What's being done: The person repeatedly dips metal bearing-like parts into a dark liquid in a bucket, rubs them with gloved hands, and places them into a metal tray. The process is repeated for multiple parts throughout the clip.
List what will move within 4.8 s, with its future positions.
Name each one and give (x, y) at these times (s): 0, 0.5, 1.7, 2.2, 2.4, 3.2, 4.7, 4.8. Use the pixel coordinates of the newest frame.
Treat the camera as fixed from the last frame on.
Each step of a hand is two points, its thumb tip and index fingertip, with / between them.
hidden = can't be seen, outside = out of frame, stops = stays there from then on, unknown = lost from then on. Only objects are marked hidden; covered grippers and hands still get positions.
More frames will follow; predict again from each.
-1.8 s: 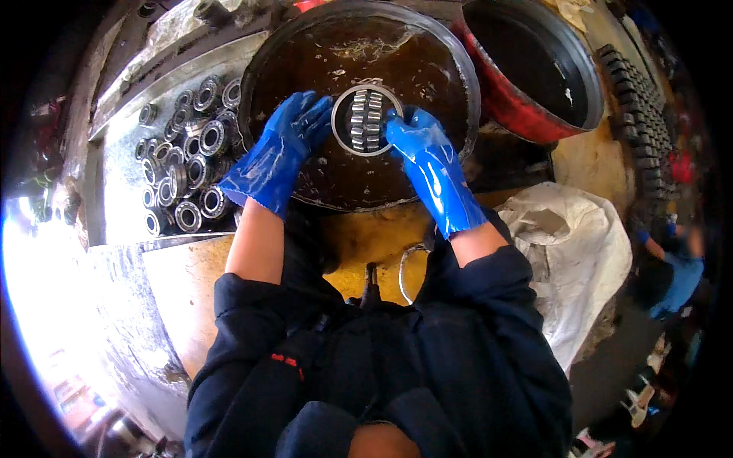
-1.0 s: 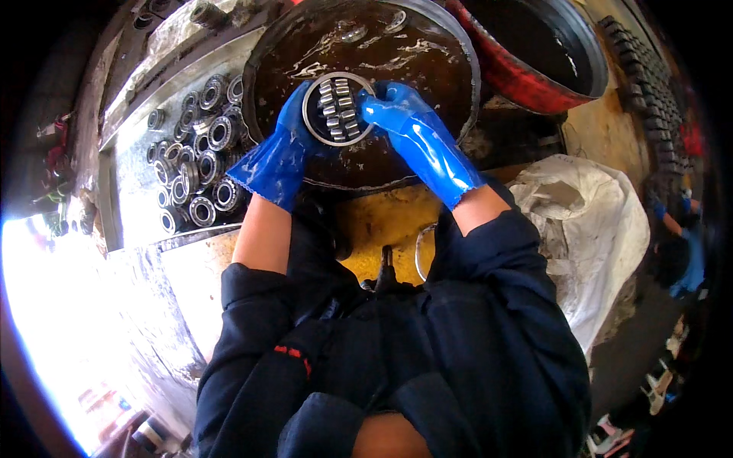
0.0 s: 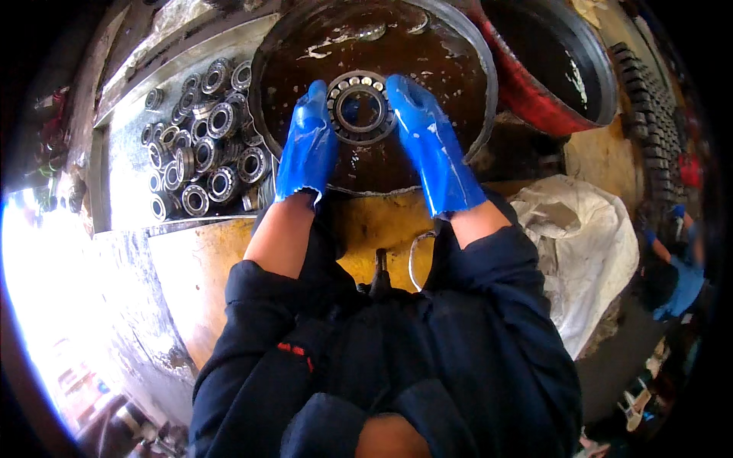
steel roller bearing: (361, 109) (359, 101) (362, 101) (375, 108) (369, 124) hidden hidden hidden
left hand: (324, 110)/(322, 86) (325, 101)/(326, 85) (325, 96)/(327, 86) (344, 97)/(353, 94) (345, 130)/(348, 104) (239, 102)/(239, 86) (247, 60)/(265, 47) (246, 62)/(265, 51)
right hand: (404, 85)/(396, 88) (399, 81)/(395, 84) (399, 87)/(396, 89) (411, 98)/(411, 99) (400, 112)/(401, 108) (378, 103)/(370, 106) (389, 54)/(399, 42) (388, 57)/(397, 48)

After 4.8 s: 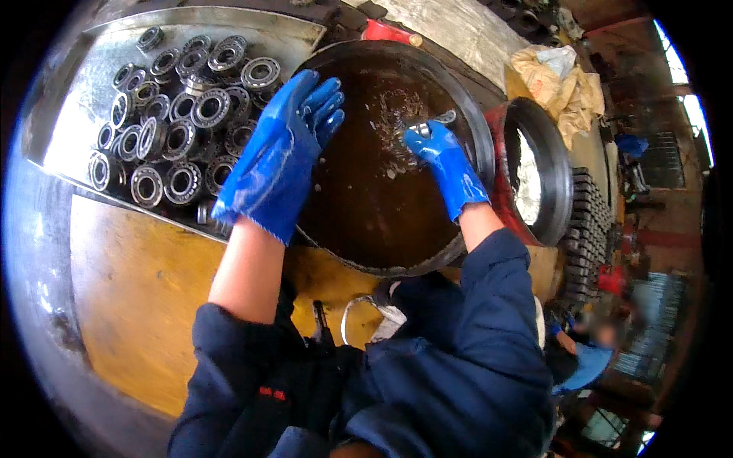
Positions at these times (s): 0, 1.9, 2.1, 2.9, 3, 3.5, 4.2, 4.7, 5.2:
steel roller bearing: (420, 132) (363, 217) (366, 216) (378, 211) hidden hidden hidden hidden hidden
left hand: (299, 80)/(316, 76) (273, 82)/(291, 73) (290, 98)/(301, 80) (291, 80)/(312, 74) (292, 82)/(312, 77) (291, 67)/(309, 59) (295, 66)/(314, 59) (289, 71)/(309, 62) (290, 72)/(308, 59)
right hand: (404, 136)/(411, 128) (355, 233)/(365, 227) (356, 223)/(365, 218) (368, 218)/(382, 208) (371, 226)/(383, 212) (389, 222)/(393, 215) (389, 234)/(390, 221) (390, 230)/(391, 220) (395, 233)/(392, 221)

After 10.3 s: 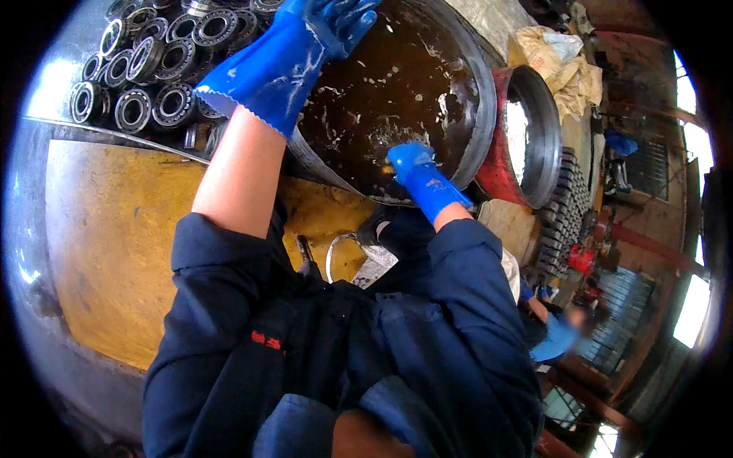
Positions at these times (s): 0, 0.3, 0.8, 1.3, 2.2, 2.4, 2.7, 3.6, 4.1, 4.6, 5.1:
steel roller bearing: (393, 164) hidden hidden hidden hidden (390, 162) (391, 159) (394, 146) (422, 133) (436, 116) (404, 127)
left hand: outside outside outside outside outside outside outside (365, 4)/(382, 2) (341, 45)/(353, 45) (369, 61)/(383, 69) (391, 75)/(412, 99)
right hand: (403, 173)/(399, 162) (399, 165)/(400, 158) (398, 167)/(397, 160) (394, 166)/(397, 158) (397, 170)/(398, 160) (396, 172)/(396, 160) (394, 166)/(398, 161) (408, 149)/(417, 144) (445, 146)/(436, 132) (454, 135)/(451, 119) (430, 136)/(421, 122)

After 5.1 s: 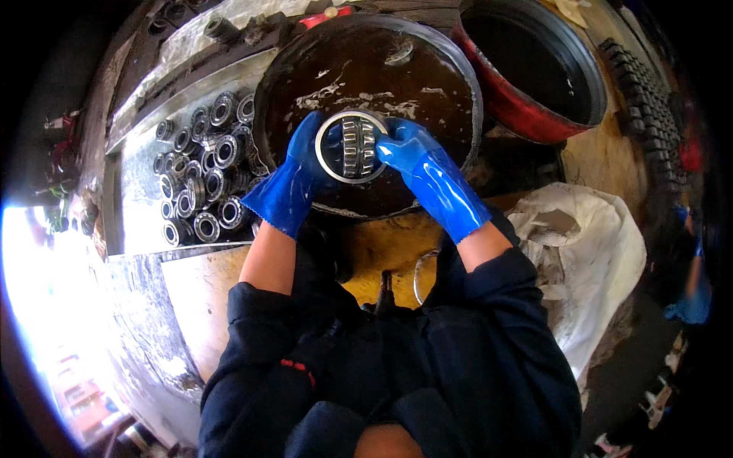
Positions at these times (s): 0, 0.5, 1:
steel roller bearing: (353, 147) (335, 141) (352, 140)
left hand: (315, 118)/(345, 121) (305, 122)/(328, 114) (319, 128)/(325, 123)
right hand: (370, 139)/(367, 132) (375, 109)/(357, 110) (383, 116)/(367, 112)

